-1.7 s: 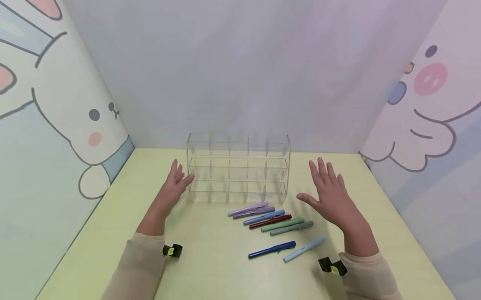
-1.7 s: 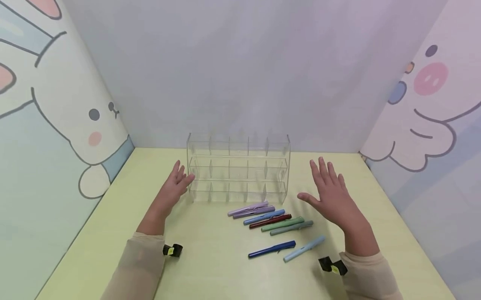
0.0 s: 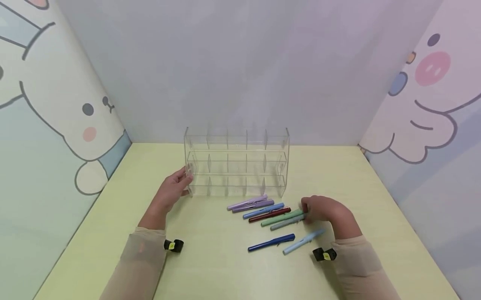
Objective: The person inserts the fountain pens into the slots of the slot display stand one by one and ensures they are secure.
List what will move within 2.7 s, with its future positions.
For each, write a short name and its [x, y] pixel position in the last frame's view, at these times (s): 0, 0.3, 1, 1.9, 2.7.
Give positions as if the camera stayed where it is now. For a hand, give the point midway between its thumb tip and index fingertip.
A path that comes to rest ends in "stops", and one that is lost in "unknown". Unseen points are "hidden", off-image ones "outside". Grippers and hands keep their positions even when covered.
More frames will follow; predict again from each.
gray-green fountain pen: [291, 221] [289, 220] [289, 210] [277, 161] [252, 119]
right hand: [308, 221] [309, 218] [301, 202] [292, 149] [266, 105]

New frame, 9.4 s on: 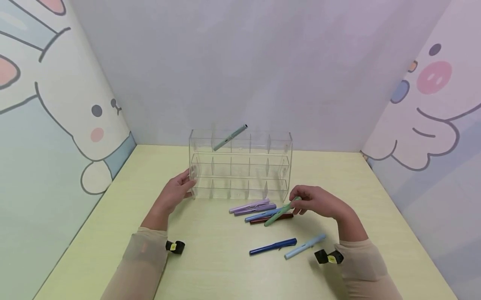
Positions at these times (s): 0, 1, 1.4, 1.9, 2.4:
light green fountain pen: [283, 212] [285, 179] [285, 150] [278, 125] [267, 130]
right hand: [293, 206] [296, 172] [299, 140] [291, 115] [278, 119]

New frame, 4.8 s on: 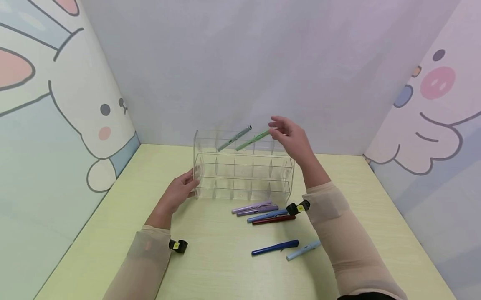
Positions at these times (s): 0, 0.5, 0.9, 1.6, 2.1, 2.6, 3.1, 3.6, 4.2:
right hand: [271, 123] [303, 124] [308, 150] [300, 195] [293, 213] [292, 220] [293, 222] [295, 216] [289, 205]

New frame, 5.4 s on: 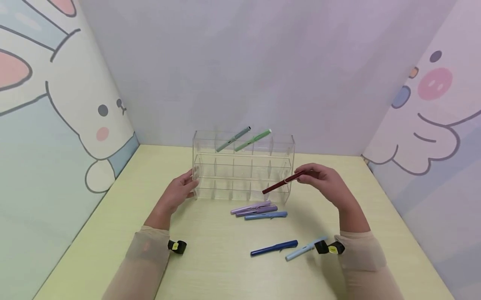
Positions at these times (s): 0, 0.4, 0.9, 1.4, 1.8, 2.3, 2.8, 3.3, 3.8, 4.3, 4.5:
dark red fountain pen: [284, 182] [295, 153] [296, 131] [288, 134] [278, 139] [273, 141] stops
right hand: [300, 176] [313, 148] [315, 124] [305, 126] [295, 131] [289, 132] [286, 132] [293, 127] [310, 135] [306, 167] [299, 179]

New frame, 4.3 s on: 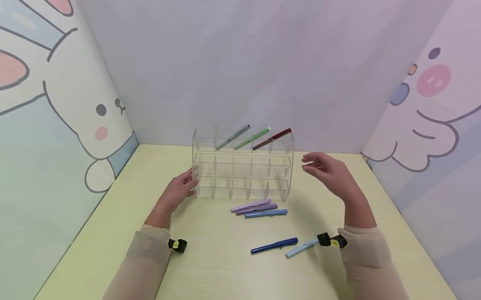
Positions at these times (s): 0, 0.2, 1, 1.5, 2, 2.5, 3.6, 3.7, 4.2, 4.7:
sky blue fountain pen: [266, 213] [266, 213] [266, 213] [266, 213] [264, 213] [265, 215] [266, 205] [267, 204] [267, 189] [258, 158]
right hand: [306, 165] [299, 176] [283, 204] [279, 212] [281, 217] [286, 214] [279, 203] [279, 201] [279, 184] [273, 153]

